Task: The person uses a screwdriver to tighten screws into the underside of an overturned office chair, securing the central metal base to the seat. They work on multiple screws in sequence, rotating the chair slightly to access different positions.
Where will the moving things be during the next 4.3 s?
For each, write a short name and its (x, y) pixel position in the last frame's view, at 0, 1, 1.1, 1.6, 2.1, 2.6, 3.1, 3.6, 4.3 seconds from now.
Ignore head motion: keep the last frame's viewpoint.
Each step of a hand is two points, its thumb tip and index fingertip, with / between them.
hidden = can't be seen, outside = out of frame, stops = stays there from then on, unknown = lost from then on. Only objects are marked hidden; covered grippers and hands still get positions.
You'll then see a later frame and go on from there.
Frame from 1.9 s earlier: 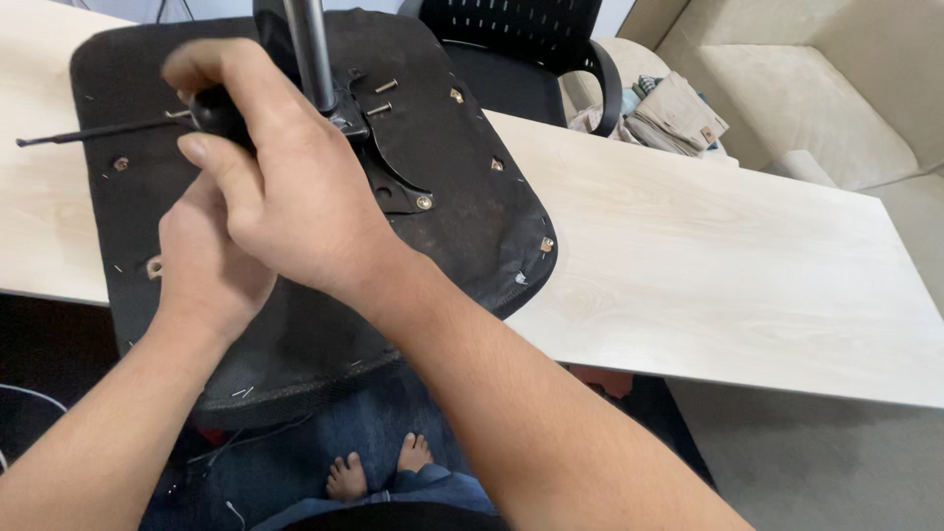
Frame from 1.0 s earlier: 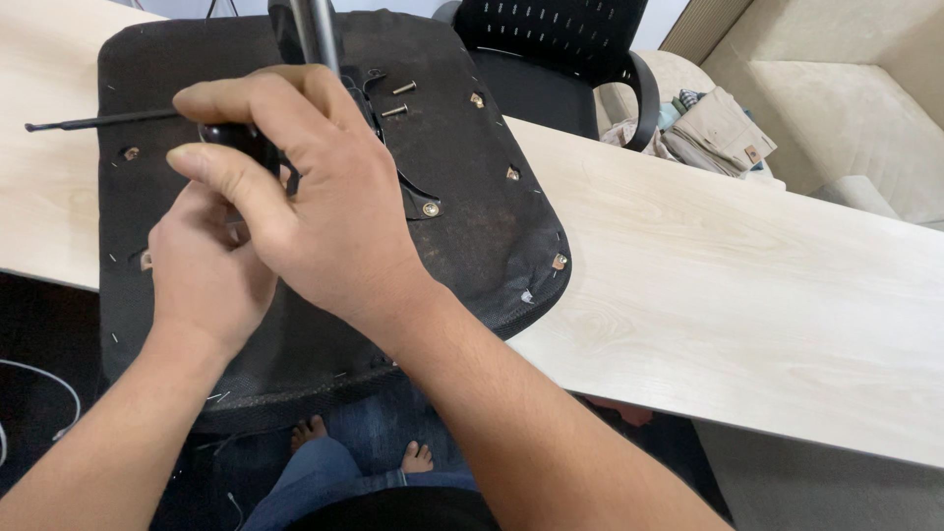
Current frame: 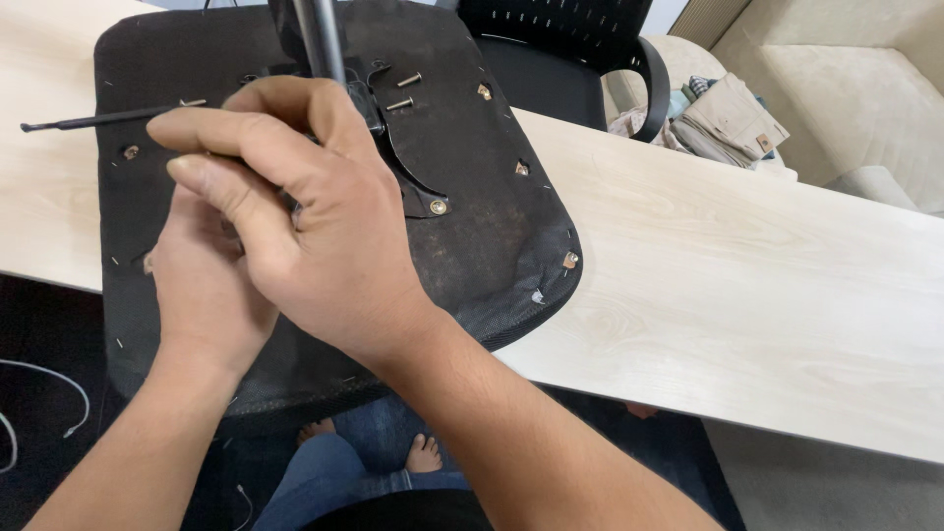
black-handled screwdriver: (235, 142) (228, 138) (227, 134) (220, 135) (222, 136) (216, 146) (224, 137) stops
left hand: (292, 198)/(259, 174) (281, 156)/(249, 135) (279, 155)/(248, 128) (267, 144)/(241, 127) (273, 157)/(241, 143) (274, 157)/(236, 121) (285, 164)/(235, 132) (274, 160)/(230, 132) (263, 153)/(249, 126)
right hand: (201, 175)/(179, 151) (147, 27)/outside (165, 32)/outside (159, 14)/outside (163, 26)/outside (147, 41)/outside (144, 50)/(144, 7) (157, 36)/outside (147, 14)/outside

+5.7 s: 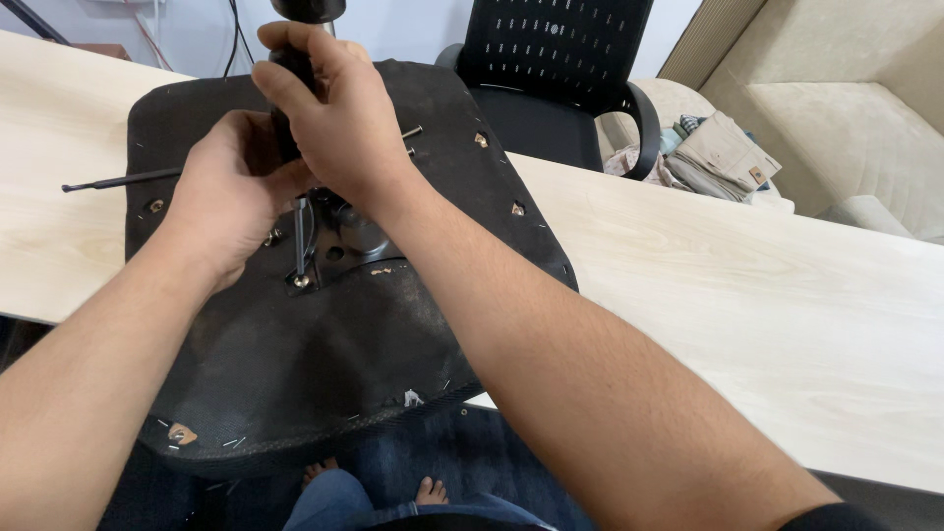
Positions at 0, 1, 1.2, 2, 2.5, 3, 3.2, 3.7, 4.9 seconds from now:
left hand: (318, 162)/(298, 138) (322, 168)/(291, 146) (312, 163)/(305, 146) (322, 181)/(289, 149) (321, 170)/(296, 154) (323, 179)/(288, 160) (309, 167)/(299, 156) (309, 168)/(297, 160) (311, 175)/(280, 154)
right hand: (260, 72)/(263, 33) (258, 83)/(268, 22) (262, 82)/(262, 17) (243, 74)/(240, 30) (258, 70)/(264, 27) (252, 68)/(252, 25) (265, 59)/(253, 5) (266, 68)/(256, 13) (261, 70)/(257, 19)

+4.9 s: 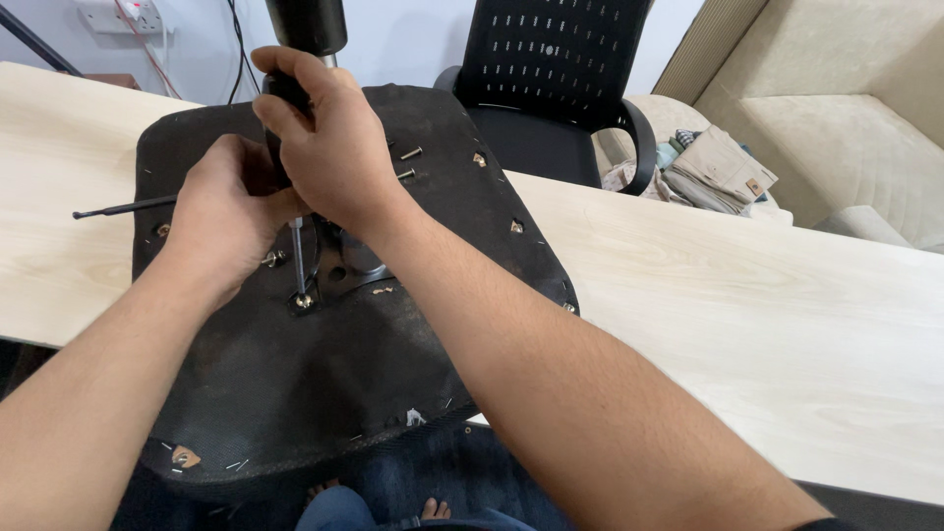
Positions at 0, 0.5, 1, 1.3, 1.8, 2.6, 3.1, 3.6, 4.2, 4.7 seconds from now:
left hand: (310, 197)/(280, 177) (304, 191)/(281, 181) (300, 190)/(287, 167) (304, 189)/(284, 165) (311, 192)/(304, 156) (313, 194)/(296, 175) (319, 196)/(304, 183) (317, 194)/(305, 181) (306, 184)/(300, 177) (321, 204)/(308, 185)
right hand: (262, 100)/(258, 52) (266, 103)/(269, 54) (263, 103)/(254, 51) (250, 111)/(272, 59) (245, 111)/(249, 53) (261, 99)/(256, 54) (257, 93)/(263, 57) (261, 98)/(253, 56) (265, 103)/(263, 52) (257, 98)/(253, 51)

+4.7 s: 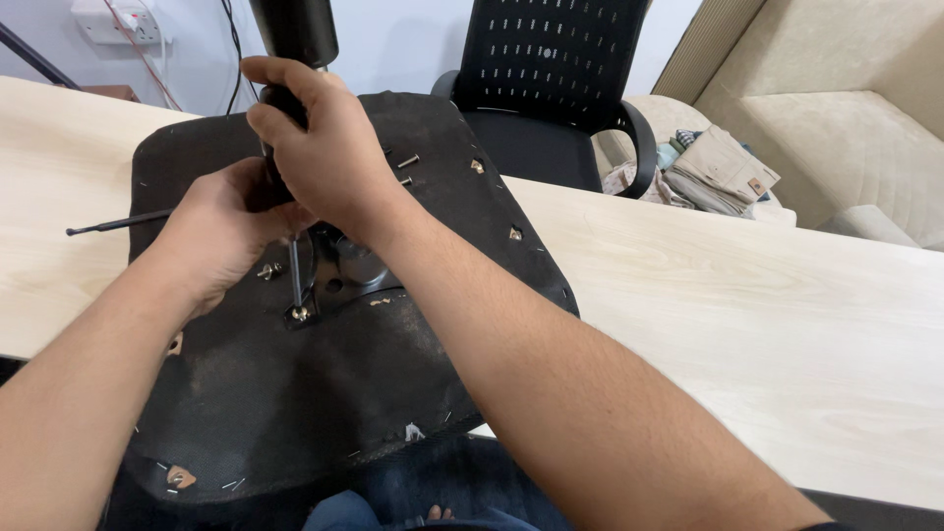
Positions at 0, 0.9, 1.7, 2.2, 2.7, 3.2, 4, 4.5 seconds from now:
left hand: (318, 212)/(305, 194) (310, 199)/(300, 190) (301, 197)/(287, 186) (301, 200)/(280, 177) (294, 207)/(281, 181) (302, 203)/(282, 182) (286, 188)/(282, 180) (293, 190)/(282, 179)
right hand: (250, 108)/(246, 61) (245, 102)/(254, 60) (234, 110)/(249, 65) (229, 114)/(246, 60) (221, 119)/(251, 64) (225, 121)/(255, 58) (247, 113)/(254, 68) (257, 110)/(251, 59)

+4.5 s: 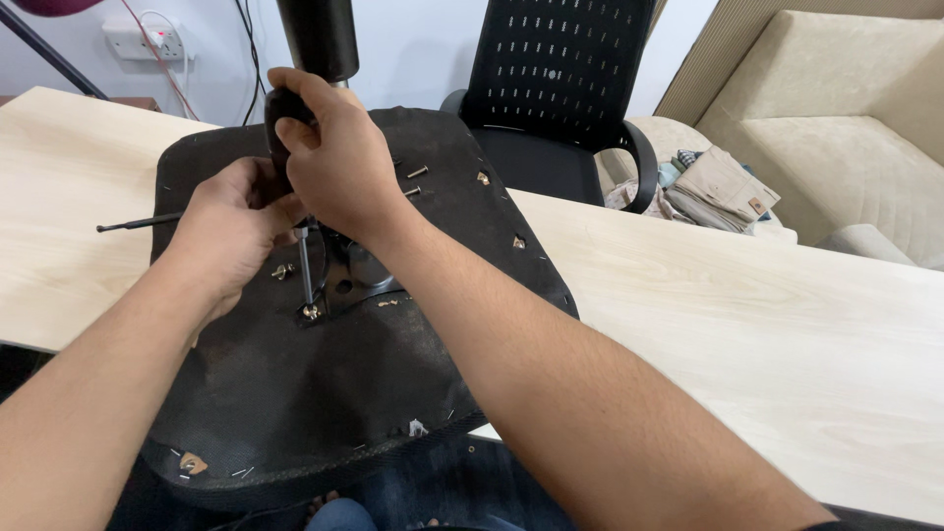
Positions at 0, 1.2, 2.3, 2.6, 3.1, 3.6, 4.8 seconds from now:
left hand: (310, 195)/(300, 185) (311, 197)/(298, 180) (311, 207)/(302, 176) (324, 217)/(322, 198) (320, 206)/(326, 199) (328, 214)/(318, 213) (322, 211)/(318, 207)
right hand: (281, 119)/(276, 72) (256, 121)/(264, 74) (254, 133)/(267, 79) (263, 127)/(247, 75) (275, 121)/(260, 91) (262, 121)/(255, 80) (269, 116)/(260, 75)

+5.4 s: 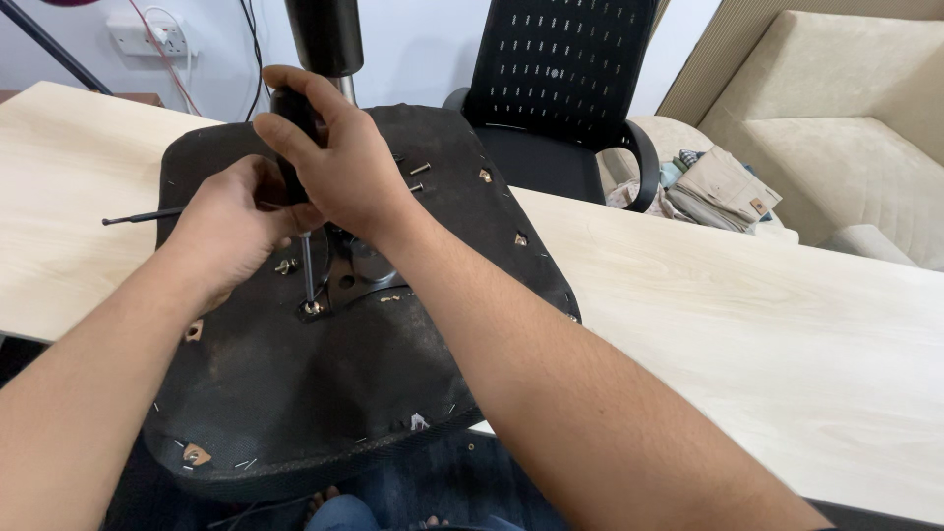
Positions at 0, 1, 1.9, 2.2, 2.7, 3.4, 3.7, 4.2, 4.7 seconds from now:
black-handled screwdriver: (298, 192) (291, 193) (298, 186) (304, 193) (301, 196) (291, 194) (299, 196) (301, 191) (275, 211)
silver screw: (313, 307) (311, 309) (313, 307) (314, 310) (315, 311) (315, 307) (318, 308) (311, 303) (290, 291)
left hand: (327, 207)/(303, 198) (324, 214)/(320, 206) (314, 195)/(309, 191) (327, 206)/(320, 197) (329, 211)/(323, 204) (324, 213)/(310, 199) (326, 213)/(318, 203) (327, 215)/(310, 201) (308, 227)/(308, 207)
right hand: (265, 122)/(267, 72) (275, 119)/(277, 77) (285, 124)/(284, 73) (277, 123)/(270, 76) (285, 127)/(273, 87) (277, 119)/(264, 77) (272, 117)/(265, 80) (260, 119)/(261, 87) (213, 170)/(220, 125)

